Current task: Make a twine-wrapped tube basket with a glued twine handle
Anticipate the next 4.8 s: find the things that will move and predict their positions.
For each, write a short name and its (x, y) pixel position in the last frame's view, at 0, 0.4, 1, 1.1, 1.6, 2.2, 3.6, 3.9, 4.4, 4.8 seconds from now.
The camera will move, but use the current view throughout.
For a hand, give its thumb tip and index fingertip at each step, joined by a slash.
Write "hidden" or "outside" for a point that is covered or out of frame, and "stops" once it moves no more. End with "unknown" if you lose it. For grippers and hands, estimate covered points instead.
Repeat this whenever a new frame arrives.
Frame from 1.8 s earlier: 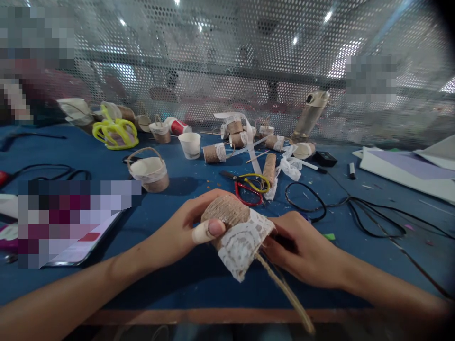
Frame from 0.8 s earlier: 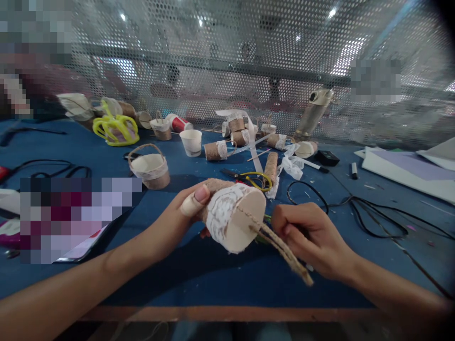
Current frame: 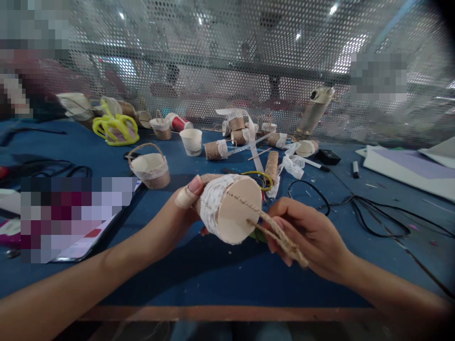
twine-wrapped cup basket with lace trim and twine handle: (227, 207) (235, 215) (247, 250) (246, 250) (248, 250) (249, 259) (249, 273) (243, 274) (238, 249) (241, 256)
left hand: (201, 175)/(232, 192) (212, 208)/(231, 191) (240, 280)/(246, 216) (238, 276)/(246, 216) (236, 299)/(251, 217) (235, 299)/(259, 231) outside/(270, 240) outside/(266, 237) (233, 256)/(248, 226) unknown
right hand: (271, 224)/(271, 237) (264, 231)/(277, 241) (268, 230)/(285, 246) (267, 234)/(290, 249) (273, 231)/(293, 253) (270, 243)/(277, 251) (277, 247)/(283, 264) (272, 253)/(289, 268) (257, 253)/(277, 260) (259, 254)/(287, 267)

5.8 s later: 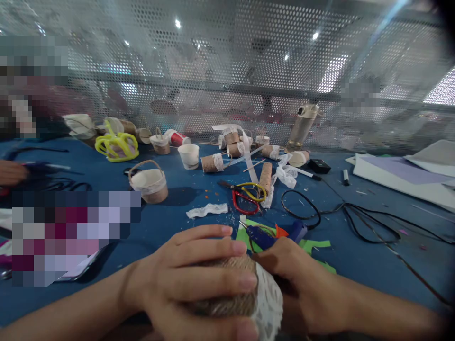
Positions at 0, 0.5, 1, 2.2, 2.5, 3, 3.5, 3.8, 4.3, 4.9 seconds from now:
twine-wrapped cup basket with lace trim and twine handle: (245, 298) (242, 296) (242, 291) (241, 244) (254, 234) (242, 241) (248, 210) (242, 223) (241, 209) (236, 178)
left hand: (231, 325)/(237, 336) (229, 279)/(242, 275) (225, 265)/(245, 262) (239, 290)/(244, 219) (240, 288)/(242, 209) (238, 275)/(239, 209) (229, 259)/(226, 250) (228, 274)/(223, 276) (231, 283)/(225, 286) (231, 283)/(225, 287)
right hand: (256, 308)/(274, 307) (255, 286)/(275, 294) (253, 281)/(270, 287) (294, 220)/(280, 244) (305, 206)/(295, 234) (283, 197)/(275, 217) (288, 186)/(281, 196) (282, 188)/(278, 201) (283, 189)/(282, 208) (213, 161)/(209, 164)

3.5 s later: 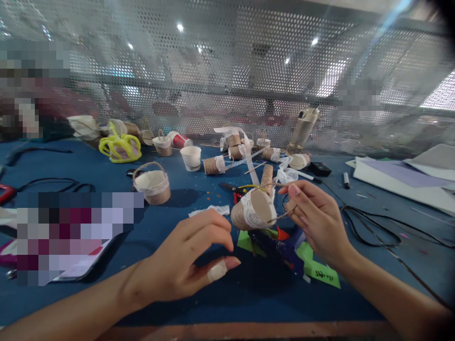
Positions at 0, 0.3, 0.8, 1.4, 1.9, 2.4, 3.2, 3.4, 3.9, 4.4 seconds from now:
twine-wrapped cup basket with lace trim and twine handle: (252, 211) (246, 224) (245, 210) (240, 179) (237, 161) stops
white paper cup with pink print: (191, 158) (191, 158) (191, 158) (191, 158) (189, 151) (215, 209) (216, 211) (215, 213) (215, 220) (217, 218)
scissors with red and yellow handles: (244, 191) (244, 191) (244, 191) (244, 191) (244, 191) (244, 191) (252, 190) (259, 186) (287, 191) (284, 212)
left hand: (234, 259)/(232, 250) (235, 273)/(229, 275) (238, 281)/(232, 285) (237, 281)/(231, 285) (237, 287)/(231, 292) (230, 238)/(218, 188) (230, 227)/(226, 198) (227, 226)/(226, 202) (225, 224)/(229, 205) (225, 230)/(230, 203)
right hand: (292, 188)/(285, 197) (286, 189)/(282, 203) (286, 191)/(286, 209) (217, 163)/(213, 165) (188, 153)/(188, 153) (244, 228)/(238, 225) (260, 196)/(255, 189) (264, 192)/(263, 180) (262, 199)/(269, 215) (268, 216)/(273, 230)

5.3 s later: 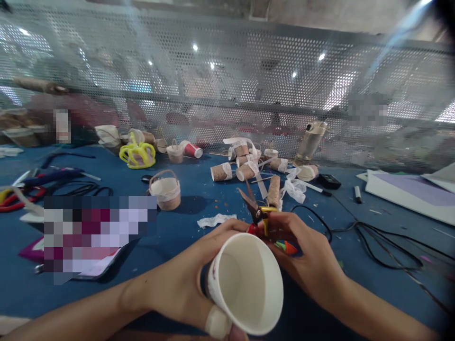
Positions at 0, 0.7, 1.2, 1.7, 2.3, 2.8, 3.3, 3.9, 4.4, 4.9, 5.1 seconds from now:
white paper cup with pink print: (244, 282) (222, 295) (233, 252) (234, 239) (239, 255) (243, 265) (249, 289) (235, 235) (229, 235) (231, 238) (239, 260)
scissors with red and yellow handles: (260, 218) (264, 238) (276, 212) (289, 230) (276, 233) (275, 237) (282, 249) (283, 233) stops
left hand: outside/(264, 256) outside/(251, 255) (244, 319)/(253, 221) (242, 293)/(242, 217) (242, 276)/(248, 231) (240, 262)/(252, 236) (234, 269)/(250, 257) (249, 258)/(244, 223) (234, 245)/(247, 225) (244, 282)/(240, 224) (242, 289)/(247, 226)
right hand: (262, 239)/(264, 222) (279, 236)/(271, 234) (277, 260)/(275, 249) (273, 235)/(284, 239) (275, 237)/(284, 234) (277, 244)/(281, 240) (286, 243)/(285, 244) (277, 237)/(284, 231) stops

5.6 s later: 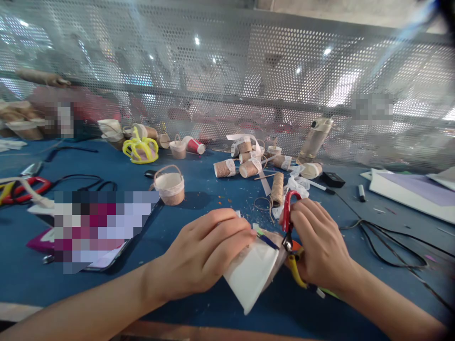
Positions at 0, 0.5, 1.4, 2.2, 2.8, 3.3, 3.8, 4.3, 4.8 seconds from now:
white paper cup with pink print: (250, 270) (254, 278) (253, 280) (252, 286) (253, 294) (253, 299) (252, 306) (252, 304) (245, 287)
scissors with red and yellow handles: (288, 242) (289, 248) (291, 250) (291, 253) (292, 258) (292, 258) (288, 258) (283, 253) (280, 247)
left hand: (238, 246)/(250, 241) (240, 253)/(252, 243) (240, 253)/(252, 247) (243, 257)/(253, 248) (246, 263)/(259, 255) (249, 264)/(262, 263) (247, 305)/(263, 277) (235, 337)/(258, 275) outside/(277, 263)
right hand: (285, 240)/(290, 238) (294, 235)/(293, 243) (290, 229)/(300, 249) (290, 230)/(299, 246) (282, 232)/(302, 247) (281, 232)/(305, 249) (283, 232)/(300, 250) (297, 232)/(293, 247) (289, 238)/(293, 253)

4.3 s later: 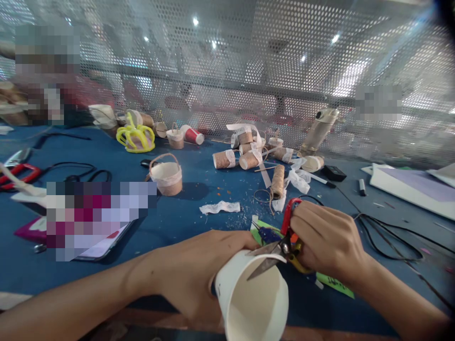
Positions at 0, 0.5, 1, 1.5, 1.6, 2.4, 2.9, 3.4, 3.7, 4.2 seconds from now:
white paper cup with pink print: (252, 298) (245, 283) (248, 238) (247, 245) (246, 247) (247, 238) (244, 239) (245, 249) (245, 254) (244, 267)
scissors with red and yellow handles: (285, 246) (281, 240) (282, 227) (280, 229) (281, 230) (284, 228) (283, 229) (282, 233) (282, 234) (280, 237)
left hand: (234, 331)/(259, 268) outside/(280, 257) (251, 279)/(260, 221) (249, 292)/(266, 235) (249, 295)/(266, 241) (255, 309)/(266, 226) (250, 285)/(263, 222) (245, 297)/(271, 235) (245, 306)/(269, 240) outside/(272, 244)
right hand: (300, 225)/(295, 240) (292, 231)/(295, 246) (279, 229)/(298, 239) (278, 234)/(299, 244) (278, 233)/(299, 244) (283, 229)/(305, 246) (277, 237)/(304, 247) (277, 241)/(302, 248) (281, 237)/(301, 250) (282, 238)/(298, 252)

